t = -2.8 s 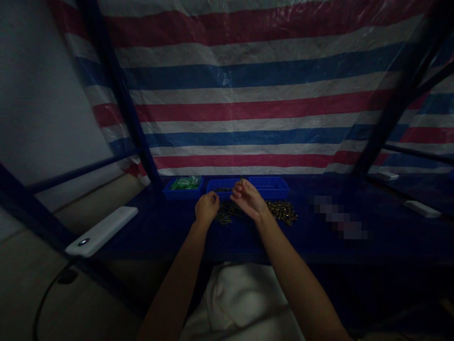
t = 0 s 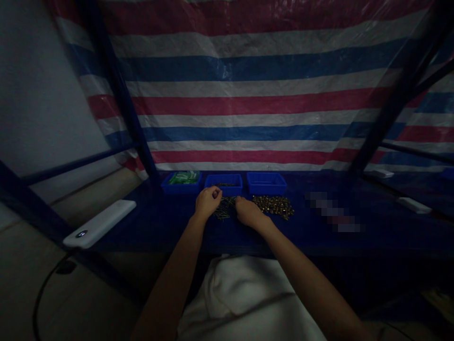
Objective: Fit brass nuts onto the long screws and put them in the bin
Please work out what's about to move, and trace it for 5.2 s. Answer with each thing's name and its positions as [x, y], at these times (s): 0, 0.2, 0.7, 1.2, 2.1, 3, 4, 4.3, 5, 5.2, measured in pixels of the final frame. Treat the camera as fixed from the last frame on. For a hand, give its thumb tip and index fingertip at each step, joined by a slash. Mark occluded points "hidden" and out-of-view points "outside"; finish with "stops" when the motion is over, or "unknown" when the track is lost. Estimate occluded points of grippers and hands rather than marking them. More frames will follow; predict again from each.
long metal screw: hidden [231, 194] [226, 194] [232, 182] [234, 181] hidden hidden hidden hidden hidden
long metal screw: hidden hidden hidden hidden hidden hidden hidden hidden [236, 183] [238, 173]
left hand: [221, 192]/[221, 194] [226, 191]/[226, 193] [226, 188]/[224, 193] [216, 186]/[215, 189] [217, 189]/[216, 190] [215, 190]/[214, 187] stops
right hand: [242, 209]/[236, 205] [237, 200]/[234, 199] [229, 196]/[229, 198] [232, 182]/[232, 186] [235, 180]/[235, 181] [241, 204]/[240, 205] [240, 204]/[239, 206] [245, 208]/[242, 211] [239, 187]/[238, 188] [243, 180]/[240, 180]

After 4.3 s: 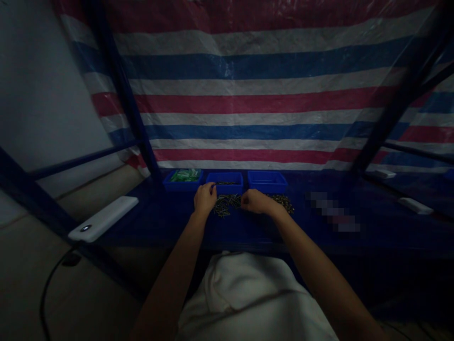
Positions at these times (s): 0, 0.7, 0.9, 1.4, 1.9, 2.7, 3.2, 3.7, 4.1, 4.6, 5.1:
long metal screw: hidden [238, 180] [239, 171] [238, 175] hidden hidden hidden hidden hidden hidden hidden
left hand: [215, 188]/[215, 184] [215, 188]/[216, 184] [216, 188]/[216, 184] [216, 189]/[216, 184] [215, 189]/[216, 184] [231, 195]/[232, 189] [231, 193]/[232, 194] [220, 188]/[220, 191] [220, 182]/[220, 179] [218, 185]/[216, 186] [218, 186]/[217, 185]
right hand: [245, 206]/[242, 209] [241, 185]/[239, 186] [244, 178]/[242, 178] [238, 176]/[237, 175] [245, 197]/[244, 198] [246, 191]/[244, 193] [238, 185]/[236, 186] [250, 185]/[246, 183] [249, 188]/[246, 185] [243, 199]/[238, 196] [250, 198]/[249, 200]

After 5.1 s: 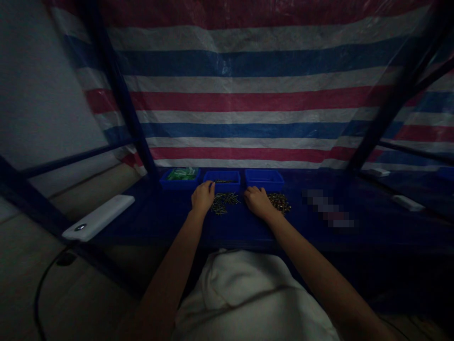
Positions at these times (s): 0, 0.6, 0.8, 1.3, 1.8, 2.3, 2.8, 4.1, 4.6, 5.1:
left hand: [214, 185]/[214, 183] [213, 185]/[213, 183] [213, 185]/[212, 183] [212, 186]/[212, 183] [211, 186]/[212, 183] [212, 186]/[212, 183] [212, 186]/[212, 182] [211, 187]/[212, 182] [222, 190]/[225, 187] [227, 196]/[232, 192]
right hand: [247, 196]/[246, 199] [239, 200]/[241, 204] [240, 200]/[241, 202] [236, 180]/[237, 185] [241, 183]/[240, 183] [234, 171]/[234, 175] [236, 193]/[235, 194] [237, 198]/[238, 198] stops

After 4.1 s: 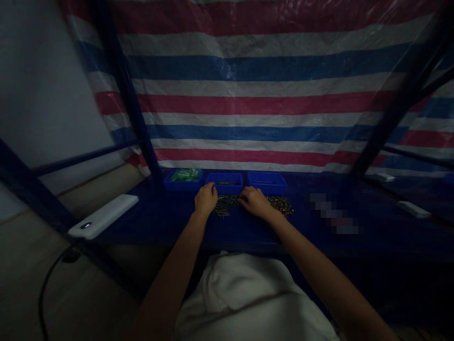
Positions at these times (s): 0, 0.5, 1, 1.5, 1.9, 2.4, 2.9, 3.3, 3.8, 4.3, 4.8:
long metal screw: hidden hidden hidden hidden [219, 169] [212, 162] [219, 166] [215, 179] hidden hidden hidden
left hand: [214, 188]/[215, 184] [225, 192]/[227, 189] [230, 198]/[235, 194] [234, 196]/[236, 196] [220, 174]/[222, 172] [216, 167]/[218, 167] [221, 170]/[221, 172] [216, 180]/[214, 182] [230, 199]/[230, 198] [245, 203]/[242, 201] [240, 199]/[241, 199]
right hand: [240, 200]/[241, 200] [239, 202]/[239, 202] [238, 199]/[237, 199] [243, 190]/[241, 190] [253, 183]/[249, 182] [250, 191]/[247, 191] [247, 199]/[247, 202] [252, 201]/[251, 203] [255, 200]/[253, 203] [251, 201]/[250, 203] [251, 201]/[250, 203]

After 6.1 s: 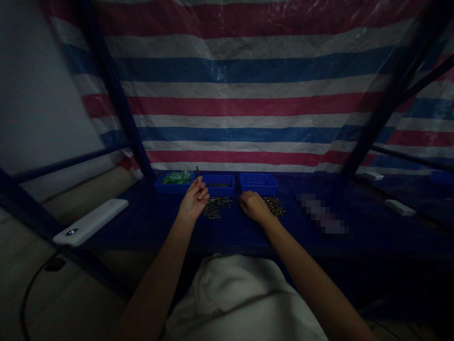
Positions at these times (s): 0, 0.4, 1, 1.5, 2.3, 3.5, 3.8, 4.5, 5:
long metal screw: [197, 171] [208, 172] [198, 203] hidden hidden hidden hidden hidden hidden
long metal screw: hidden hidden hidden hidden hidden [201, 205] [185, 213] [205, 173] [199, 171]
left hand: [202, 178]/[202, 181] [207, 178]/[207, 181] [195, 205]/[196, 203] [209, 220]/[210, 216] [220, 218]/[219, 219] [199, 207]/[198, 209] [182, 213]/[181, 215] [205, 176]/[204, 179] [204, 175]/[205, 178]

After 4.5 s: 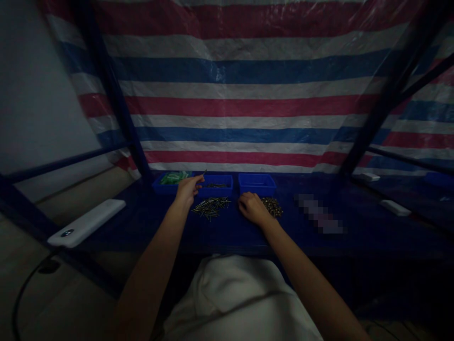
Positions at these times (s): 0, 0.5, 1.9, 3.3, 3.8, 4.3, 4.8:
long metal screw: [204, 173] [198, 171] [187, 185] hidden hidden hidden hidden
left hand: [204, 176]/[202, 179] [202, 175]/[203, 178] [186, 188]/[187, 187] [192, 211]/[195, 210] [186, 208]/[185, 211] [198, 184]/[191, 183] [194, 180]/[188, 180]

